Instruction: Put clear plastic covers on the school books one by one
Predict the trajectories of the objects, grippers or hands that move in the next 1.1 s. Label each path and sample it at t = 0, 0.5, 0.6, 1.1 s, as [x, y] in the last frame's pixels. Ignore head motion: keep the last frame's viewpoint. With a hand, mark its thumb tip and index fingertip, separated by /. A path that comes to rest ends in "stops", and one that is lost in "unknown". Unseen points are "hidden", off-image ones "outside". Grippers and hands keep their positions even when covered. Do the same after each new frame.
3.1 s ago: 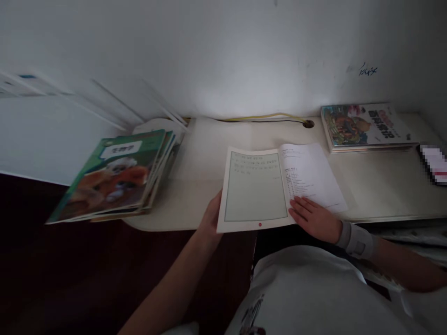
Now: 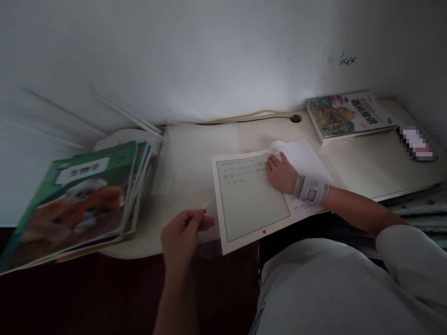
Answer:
open school book: [271, 192] [277, 190] [279, 188] [282, 187]
thin clear backing strip: [207, 206] [202, 207] [180, 217] hidden
left hand: [205, 211]/[206, 218] [191, 213]/[191, 220] [180, 211]/[182, 217] [307, 188]/[296, 165]
right hand: [269, 173]/[266, 163] [278, 169]/[270, 161] [277, 171]/[271, 162] [293, 190]/[285, 173]

